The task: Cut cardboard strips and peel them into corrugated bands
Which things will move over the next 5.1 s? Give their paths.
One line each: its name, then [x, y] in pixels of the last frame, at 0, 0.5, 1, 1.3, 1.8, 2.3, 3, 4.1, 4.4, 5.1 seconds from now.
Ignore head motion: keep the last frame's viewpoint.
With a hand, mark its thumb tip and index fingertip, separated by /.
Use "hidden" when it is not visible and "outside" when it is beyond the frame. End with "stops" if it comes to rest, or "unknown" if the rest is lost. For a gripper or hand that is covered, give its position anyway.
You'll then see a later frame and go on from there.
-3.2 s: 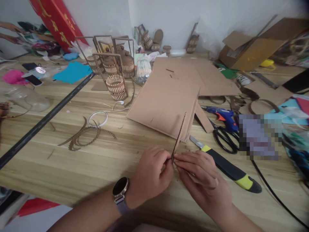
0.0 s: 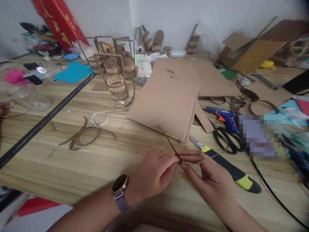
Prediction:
corrugated cardboard strip: [175, 151] [177, 156] stops
thin brown paper liner strip: [203, 161] [215, 165] [220, 168] [219, 167] [208, 161] [209, 159] [220, 166] [221, 169] [219, 166] [225, 168]
left hand: [177, 163]/[179, 169] [181, 169]/[183, 175] [182, 168]/[179, 171] [177, 165]/[177, 173] [180, 168]/[182, 174] [178, 167]/[180, 174] [175, 163]/[177, 169] [173, 162]/[176, 168] [170, 162]/[171, 171] [176, 162]/[176, 168]

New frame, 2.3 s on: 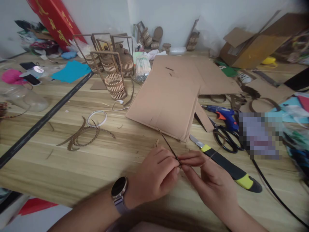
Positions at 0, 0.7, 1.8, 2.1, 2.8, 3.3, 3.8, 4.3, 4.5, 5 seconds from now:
thin brown paper liner strip: [209, 159] [220, 166] [221, 169] [220, 167] [226, 168] [211, 159] [214, 157] [220, 172] [220, 164] [224, 164]
left hand: [178, 167]/[179, 175] [175, 163]/[176, 170] [173, 162]/[175, 168] [169, 162]/[171, 171] [175, 162]/[175, 168] [172, 164]/[173, 174] [175, 163]/[175, 170] [167, 158]/[169, 165] [167, 159]/[170, 166] [175, 160]/[174, 166]
right hand: [183, 163]/[181, 166] [183, 163]/[180, 164] [183, 165]/[181, 167] [182, 165]/[179, 168] [185, 166]/[182, 167] [182, 164]/[179, 168] [184, 164]/[182, 166] [181, 166]/[175, 166] [181, 165]/[176, 165] [186, 165]/[183, 165]

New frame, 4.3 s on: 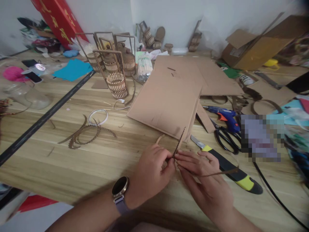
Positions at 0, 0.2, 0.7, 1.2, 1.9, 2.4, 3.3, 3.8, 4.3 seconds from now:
thin brown paper liner strip: [222, 173] [222, 165] [227, 165] [210, 154] [214, 158] [216, 165] [217, 162] [226, 162] [223, 159]
left hand: [168, 158]/[171, 165] [168, 158]/[171, 166] [177, 160]/[176, 166] [170, 161]/[170, 170] [176, 163]/[175, 172] [168, 159]/[171, 166] [171, 158]/[172, 168] [173, 165]/[173, 176] [177, 164]/[176, 172]
right hand: [182, 166]/[177, 166] [183, 165]/[178, 165] [188, 165]/[185, 165] [181, 166]/[179, 168] [186, 164]/[185, 166] [182, 167]/[179, 169] [182, 165]/[181, 167] [183, 166]/[182, 168] [187, 164]/[187, 166]

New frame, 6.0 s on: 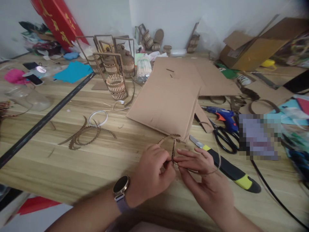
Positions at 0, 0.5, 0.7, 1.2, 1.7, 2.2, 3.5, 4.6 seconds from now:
thin brown paper liner strip: [220, 160] [221, 151] [231, 159] [234, 157] [222, 150] [218, 154] [227, 152] [227, 154]
left hand: [167, 161]/[168, 170] [171, 164]/[170, 173] [170, 163]/[170, 173] [171, 162]/[172, 172] [173, 164]/[175, 173] [176, 167]/[178, 176] [175, 164]/[176, 173] [177, 162]/[177, 170]
right hand: [181, 166]/[179, 168] [185, 164]/[184, 167] [186, 165]/[183, 166] [186, 166]/[185, 167] [188, 161]/[185, 163] [183, 163]/[181, 165] stops

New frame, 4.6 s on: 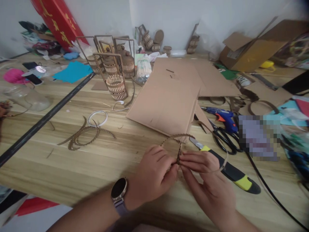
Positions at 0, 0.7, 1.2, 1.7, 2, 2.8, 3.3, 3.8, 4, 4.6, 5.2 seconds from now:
thin brown paper liner strip: [227, 155] [207, 145] [219, 149] [224, 155] [209, 145] [219, 151] [212, 146] [223, 150] [216, 157] [221, 145] [225, 154]
left hand: [177, 163]/[177, 171] [177, 165]/[177, 174] [179, 167]/[177, 174] [171, 163]/[172, 173] [173, 167]/[174, 176] [168, 161]/[170, 170] [171, 163]/[173, 171] [172, 160]/[174, 167] [169, 160]/[171, 168] [173, 164]/[174, 173] [170, 159]/[173, 167]

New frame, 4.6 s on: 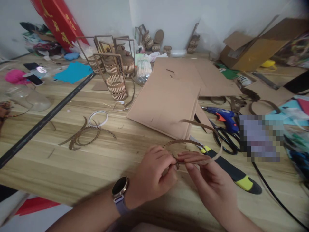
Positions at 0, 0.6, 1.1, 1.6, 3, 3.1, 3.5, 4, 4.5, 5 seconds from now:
corrugated cardboard strip: [169, 143] [167, 137] [170, 142] [169, 140] [169, 149] [169, 148] [169, 147] [169, 140] [164, 140] [163, 139]
thin brown paper liner strip: [221, 145] [225, 154] [230, 147] [216, 145] [236, 134] [194, 130] [179, 124] outside [234, 96] [234, 96]
left hand: [173, 164]/[174, 173] [170, 159]/[173, 167] [173, 165]/[175, 174] [175, 162]/[175, 169] [174, 164]/[173, 174] [175, 163]/[174, 173] [174, 161]/[174, 169] [172, 160]/[174, 167] [174, 158]/[175, 164] [176, 158]/[175, 164]
right hand: [186, 163]/[182, 164] [182, 167]/[179, 169] [189, 162]/[185, 162] [184, 166]/[182, 169] [199, 151]/[201, 154] [193, 156]/[195, 155] [199, 151]/[198, 141] outside [215, 129]/[213, 122] [182, 158]/[177, 156]

